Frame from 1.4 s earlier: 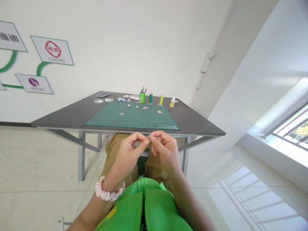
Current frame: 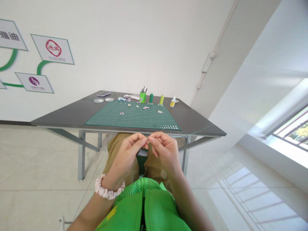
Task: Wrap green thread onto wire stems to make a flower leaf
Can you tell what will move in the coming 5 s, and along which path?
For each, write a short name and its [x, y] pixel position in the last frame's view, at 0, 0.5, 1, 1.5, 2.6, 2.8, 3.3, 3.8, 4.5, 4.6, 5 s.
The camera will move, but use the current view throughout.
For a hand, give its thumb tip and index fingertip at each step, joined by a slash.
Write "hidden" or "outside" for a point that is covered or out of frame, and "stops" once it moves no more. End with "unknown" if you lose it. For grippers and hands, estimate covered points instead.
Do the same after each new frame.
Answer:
thread-wrapped wire stem with green leaves: [147, 138] [149, 136] [148, 131] [151, 127] [149, 115] [149, 114] [147, 110] [148, 105] [147, 103] stops
left hand: [148, 139]/[145, 147] [151, 137]/[147, 146] [151, 132]/[147, 141] [152, 127]/[149, 133] [151, 116]/[148, 120] [149, 114]/[147, 118] [147, 109]/[145, 113] [148, 104]/[146, 109] [147, 103]/[146, 106] stops
right hand: [149, 137]/[149, 141] [151, 136]/[150, 138] [150, 131]/[150, 133] [153, 126]/[153, 128] [150, 114]/[151, 118] [150, 113]/[150, 117] [149, 112]/[146, 114] [150, 107]/[146, 110] [149, 105]/[146, 106] stops

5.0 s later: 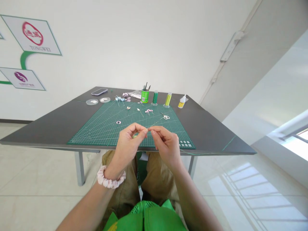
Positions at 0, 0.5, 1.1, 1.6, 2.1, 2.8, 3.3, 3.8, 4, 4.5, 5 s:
thread-wrapped wire stem with green leaves: [147, 130] [148, 122] [147, 112] [149, 101] [151, 95] [153, 77] [153, 73] [152, 74] stops
left hand: [147, 130]/[146, 135] [146, 122]/[146, 127] [145, 113]/[145, 118] [147, 102]/[147, 107] [150, 96]/[149, 100] [152, 77]/[153, 82] [154, 73]/[153, 78] [154, 74]/[153, 78] [153, 74]/[152, 78] stops
right hand: [152, 132]/[145, 135] [151, 123]/[146, 126] [150, 112]/[146, 116] [151, 101]/[149, 104] [152, 93]/[152, 98] [155, 76]/[154, 79] [154, 72]/[154, 75] [154, 74]/[152, 76] [153, 75]/[152, 77] [153, 77]/[150, 79] [153, 76]/[152, 77]

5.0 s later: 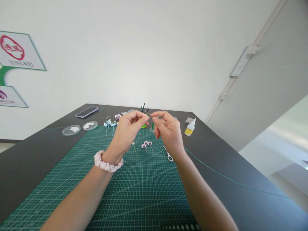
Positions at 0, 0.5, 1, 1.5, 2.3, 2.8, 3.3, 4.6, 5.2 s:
thread-wrapped wire stem with green leaves: [148, 117] [150, 119] [150, 119] [151, 119] [151, 119] [149, 118] [147, 117] [151, 123] [149, 124]
left hand: [150, 118]/[149, 121] [151, 118]/[150, 122] [152, 119]/[150, 123] [151, 120]/[150, 124] [153, 121]/[151, 124] [148, 119]/[148, 122] [145, 118]/[146, 121] [155, 123]/[153, 132] [155, 122]/[151, 129]

